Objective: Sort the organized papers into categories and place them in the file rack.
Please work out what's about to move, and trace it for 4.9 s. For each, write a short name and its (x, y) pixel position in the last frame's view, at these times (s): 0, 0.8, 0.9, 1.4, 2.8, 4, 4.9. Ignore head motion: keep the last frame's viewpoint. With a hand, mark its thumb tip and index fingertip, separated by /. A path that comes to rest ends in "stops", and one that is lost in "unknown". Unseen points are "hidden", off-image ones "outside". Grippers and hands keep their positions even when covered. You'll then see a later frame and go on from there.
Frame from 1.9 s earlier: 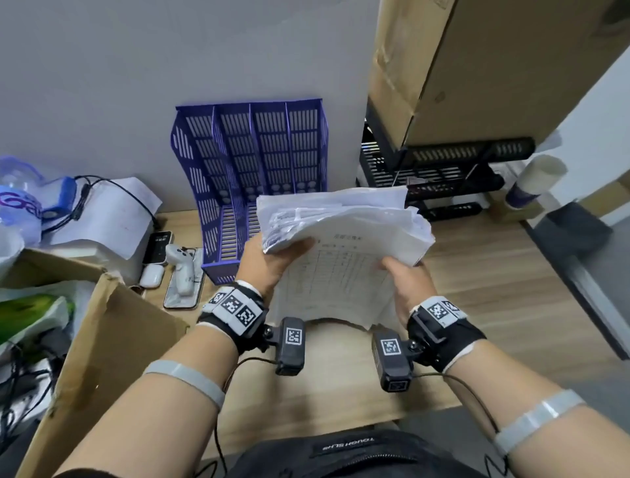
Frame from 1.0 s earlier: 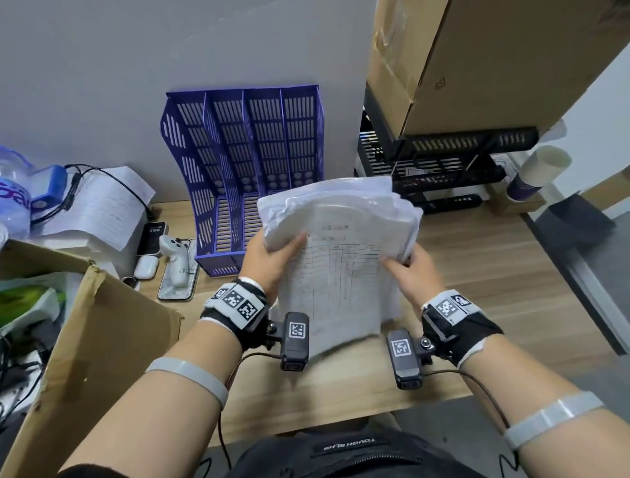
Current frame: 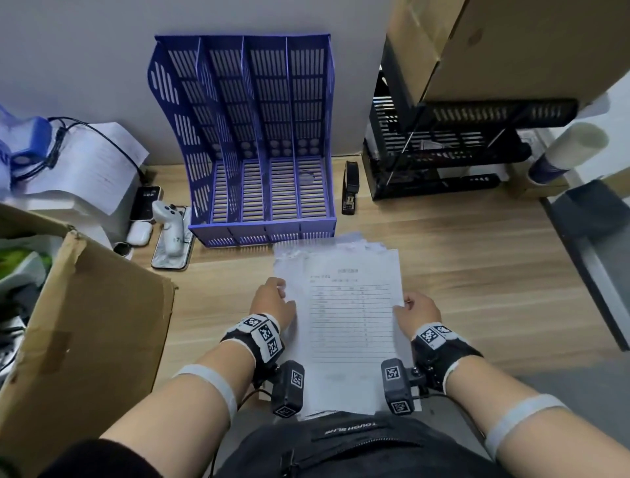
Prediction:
thick stack of papers: (340, 323) (337, 326) (338, 327) (340, 368) (340, 368) (327, 323) (270, 308)
printed table form: hidden (341, 328) (342, 329) (358, 256) (531, 293) (560, 300) (560, 300)
left hand: (290, 301)/(284, 285) (288, 295)/(283, 287) (295, 294)/(287, 288) (328, 248)/(326, 243) (501, 271)/(494, 273) (270, 306)/(262, 291) (291, 302)/(274, 287)
right hand: (398, 306)/(394, 305) (390, 307)/(386, 304) (390, 308)/(385, 301) (399, 251)/(406, 228) (623, 345)/(615, 338) (367, 318)/(375, 319) (373, 308)/(367, 297)

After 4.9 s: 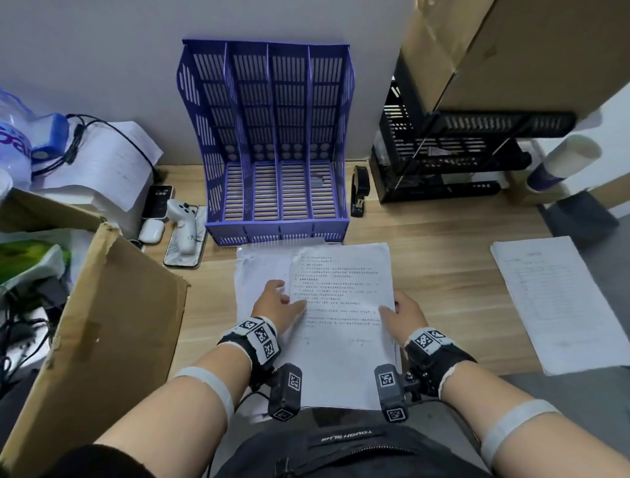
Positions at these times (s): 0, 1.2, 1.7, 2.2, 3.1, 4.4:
text document with short paragraphs: (343, 323) (477, 304) (474, 304) (474, 304) hidden hidden
text document with margin notes: hidden (299, 312) (302, 326) (337, 317) (466, 301) (472, 299)
densely printed sheet: hidden hidden hidden hidden (294, 295) (412, 305)
left hand: (304, 300)/(286, 286) (401, 288)/(398, 275) (257, 339)/(253, 335) (287, 312)/(269, 297) (389, 286)/(386, 280) (292, 306)/(288, 290)
right hand: (384, 307)/(377, 296) (480, 307)/(473, 298) (350, 336)/(349, 336) (384, 310)/(376, 303) (504, 298)/(504, 282) (455, 298)/(455, 279)

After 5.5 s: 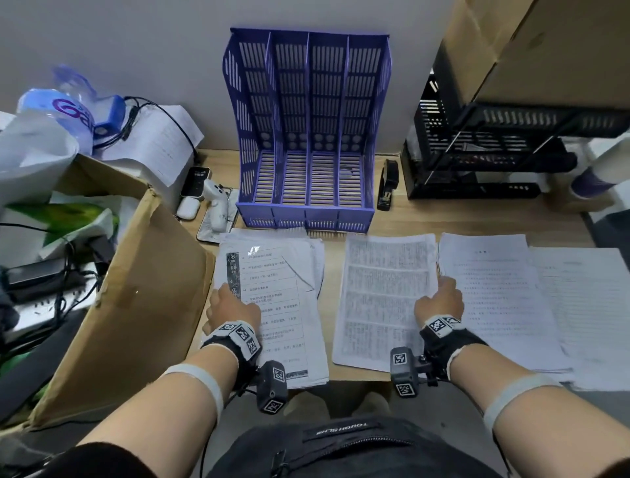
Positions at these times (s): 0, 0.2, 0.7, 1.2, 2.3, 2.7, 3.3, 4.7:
thick stack of papers: (274, 306) (274, 306) (264, 308) (279, 312) (263, 224) (294, 271) (291, 313) (277, 292)
densely printed sheet: (384, 299) (385, 300) (398, 275) stops
sheet with black stripe: (274, 310) (274, 310) (337, 318) (373, 311) (294, 327) (250, 374) hidden hidden
numbered table form: hidden hidden (265, 308) (283, 313) (278, 226) (304, 274) (299, 315) (408, 308)
left hand: (247, 305)/(226, 286) (251, 305)/(234, 291) (246, 302)/(235, 285) (256, 315)/(220, 311) (209, 220)/(213, 209) (252, 257)/(253, 246) (245, 303)/(247, 294) (396, 276)/(392, 269)
right hand: (430, 301)/(438, 281) (404, 299)/(400, 288) (379, 305)/(377, 297) (418, 312)/(413, 307) (334, 300)/(332, 293) (351, 250)/(326, 264) (335, 320)/(341, 316) (456, 325)/(465, 307)

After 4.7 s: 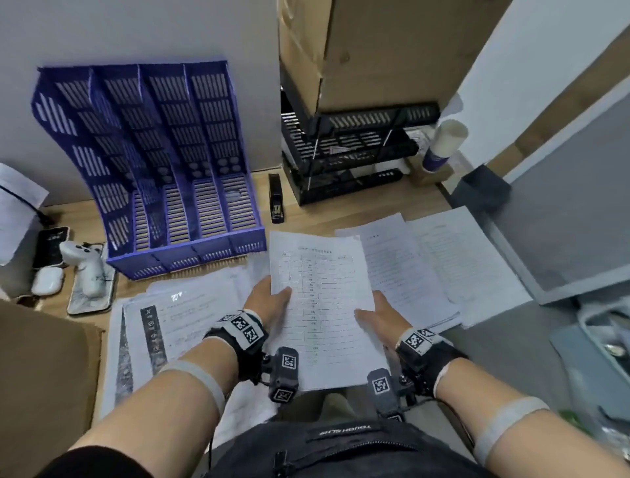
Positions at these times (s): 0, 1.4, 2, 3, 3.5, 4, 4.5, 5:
thick stack of papers: (177, 340) (177, 340) (188, 364) (158, 350) (50, 259) (46, 249) (182, 362) (181, 368)
numbered table form: (323, 307) (442, 258) stops
sheet with black stripe: (187, 330) (187, 330) (218, 358) (250, 325) (225, 334) (188, 381) hidden hidden
titled text document: hidden hidden hidden hidden (58, 264) (58, 253) (191, 358) (192, 367)
left hand: (293, 286)/(290, 280) (343, 271)/(342, 264) (160, 358)/(149, 354) (147, 333)/(148, 318) outside outside (138, 347)/(132, 335) (131, 367)/(138, 350)
right hand: (355, 313)/(361, 293) (421, 261)/(414, 253) (257, 341)/(259, 341) (293, 314)/(285, 304) (269, 326)/(262, 314) (224, 344)/(225, 340) (234, 338)/(242, 316) (239, 352)/(246, 342)

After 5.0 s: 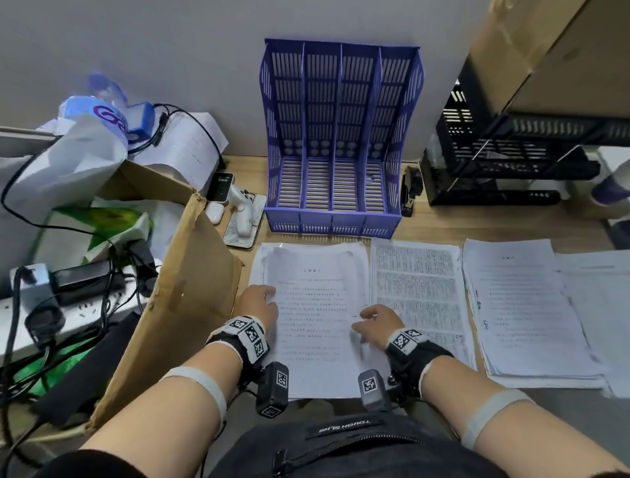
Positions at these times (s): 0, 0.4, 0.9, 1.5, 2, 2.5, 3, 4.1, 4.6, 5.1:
thick stack of papers: (313, 317) (281, 298) stops
titled text document: (315, 320) (327, 316) (389, 304) (472, 305) (526, 307) (534, 291) stops
faintly printed form: hidden hidden (300, 288) (300, 288) (300, 288) (318, 315) (332, 320) (422, 306) (582, 318) outside
left hand: (268, 301)/(273, 289) (284, 293)/(279, 281) (347, 281)/(351, 276) (423, 292)/(421, 287) (484, 300)/(470, 279) (304, 303)/(290, 288) (278, 305)/(281, 298) (401, 281)/(382, 281) (560, 295)/(539, 290) (628, 305)/(602, 297)
right hand: (356, 324)/(361, 317) (370, 321)/(372, 321) (431, 324)/(431, 324) (526, 324)/(521, 311) (583, 313)/(596, 294) (390, 317)/(382, 315) (375, 316)/(381, 312) (487, 304)/(477, 297) outside outside

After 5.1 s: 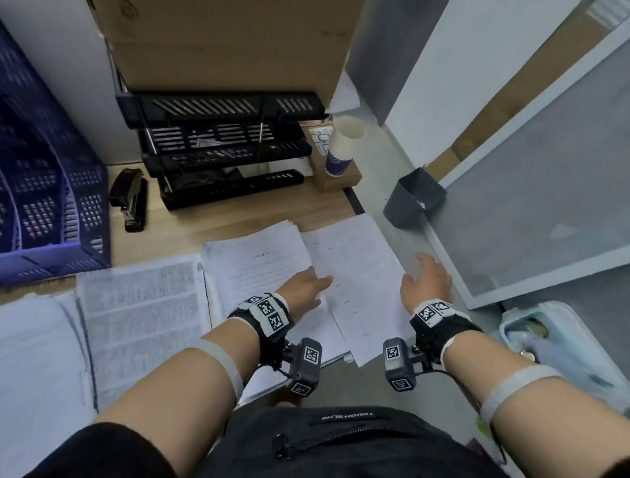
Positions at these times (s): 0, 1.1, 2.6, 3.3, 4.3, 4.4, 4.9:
sheet with a few text lines: (39, 370) (77, 381) (136, 353) (255, 304) (244, 317) stops
document with title cover: hidden hidden outside outside (78, 383) (91, 383) (203, 307)
left hand: (332, 278)/(326, 271) outside outside (26, 384)/outside (5, 390)/outside (21, 385)/(10, 384) (139, 303)/(143, 293)
right hand: (410, 277)/(414, 258) (102, 362)/(89, 368) (185, 338)/(176, 332) (275, 284)/(280, 271) (113, 381)/(122, 369) (112, 389)/(136, 365) (257, 317)/(266, 303)

